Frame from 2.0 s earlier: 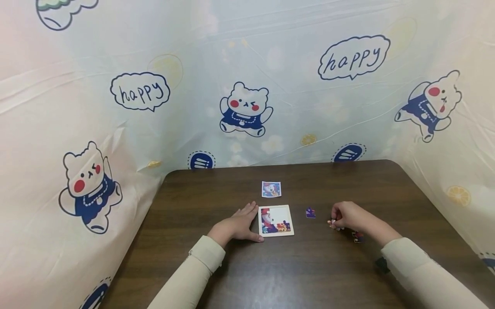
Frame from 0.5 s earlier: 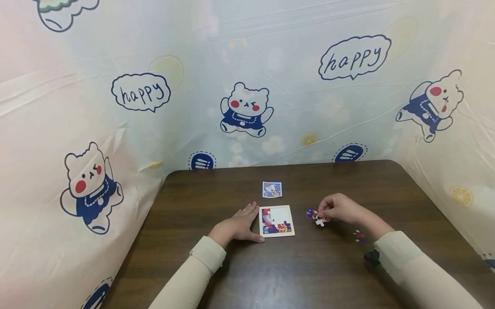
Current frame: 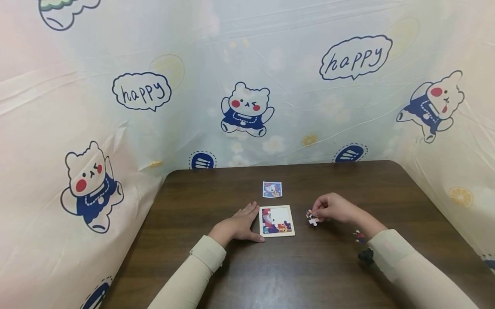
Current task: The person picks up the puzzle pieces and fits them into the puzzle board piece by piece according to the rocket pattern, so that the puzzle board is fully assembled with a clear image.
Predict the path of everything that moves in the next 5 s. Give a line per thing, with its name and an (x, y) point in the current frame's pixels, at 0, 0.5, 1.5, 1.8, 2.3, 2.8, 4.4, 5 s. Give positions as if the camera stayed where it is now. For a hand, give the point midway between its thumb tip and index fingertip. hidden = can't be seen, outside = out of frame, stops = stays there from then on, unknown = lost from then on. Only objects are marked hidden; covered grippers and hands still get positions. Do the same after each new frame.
mostly white puzzle piece: (312, 218) (306, 217) (295, 214) (291, 213) (285, 211) (282, 211) (274, 216) (274, 218)
right hand: (308, 215) (301, 214) (289, 211) (285, 213) (279, 212) (277, 211) (267, 215) (266, 216)

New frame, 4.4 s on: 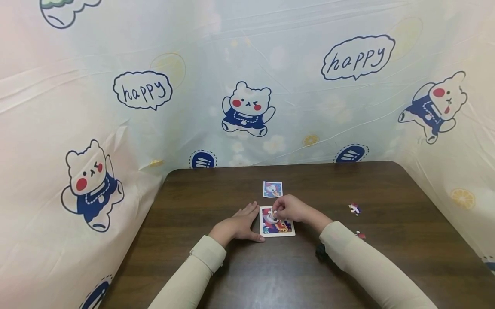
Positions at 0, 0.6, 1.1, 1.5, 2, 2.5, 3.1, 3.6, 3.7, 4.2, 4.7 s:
right hand: (267, 215) (267, 216) (267, 217) (271, 210) (300, 206) (324, 209) (338, 212) (356, 222) (358, 224) (359, 224) (357, 217)

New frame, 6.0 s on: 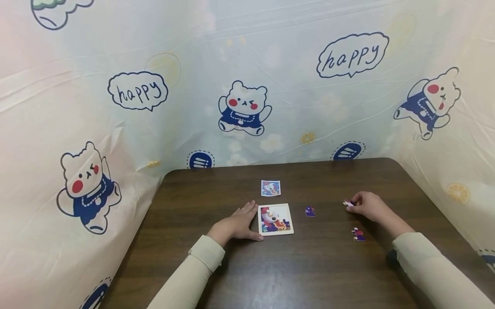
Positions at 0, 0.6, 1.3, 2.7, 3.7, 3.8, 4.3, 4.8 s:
white, red and purple puzzle piece: (349, 204) (345, 205) (336, 203) (302, 206) (280, 207) (278, 207) (272, 209) (274, 210)
right hand: (344, 207) (342, 208) (334, 204) (299, 206) (275, 205) (274, 205) (267, 206) (267, 207)

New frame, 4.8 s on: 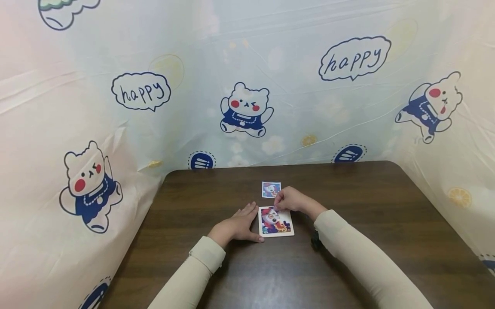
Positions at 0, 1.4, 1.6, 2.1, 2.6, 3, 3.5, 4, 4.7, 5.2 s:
right hand: (268, 209) (269, 209) (268, 209) (269, 210) (271, 203) (281, 203) (293, 206) (298, 212) stops

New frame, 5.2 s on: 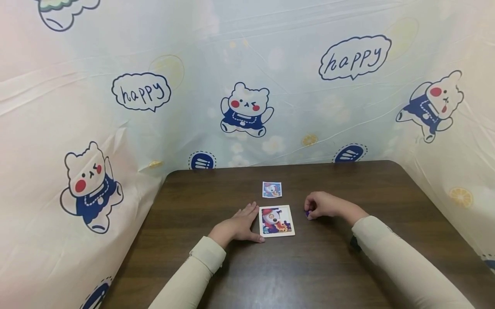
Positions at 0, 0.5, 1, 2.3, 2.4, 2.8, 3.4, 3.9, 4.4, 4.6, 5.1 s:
purple corner puzzle piece: (307, 212) (307, 213) (306, 211) (291, 207) (289, 207) (286, 209) stops
right hand: (301, 214) (300, 215) (300, 213) (285, 204) (283, 204) (280, 206) stops

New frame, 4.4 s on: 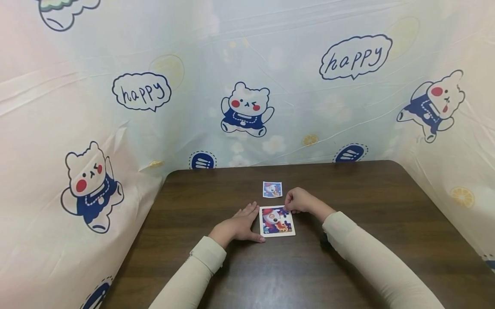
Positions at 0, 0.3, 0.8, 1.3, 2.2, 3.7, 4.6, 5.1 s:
right hand: (279, 208) (279, 209) (279, 209) (279, 207) (301, 208) (345, 226) (352, 238) (351, 237)

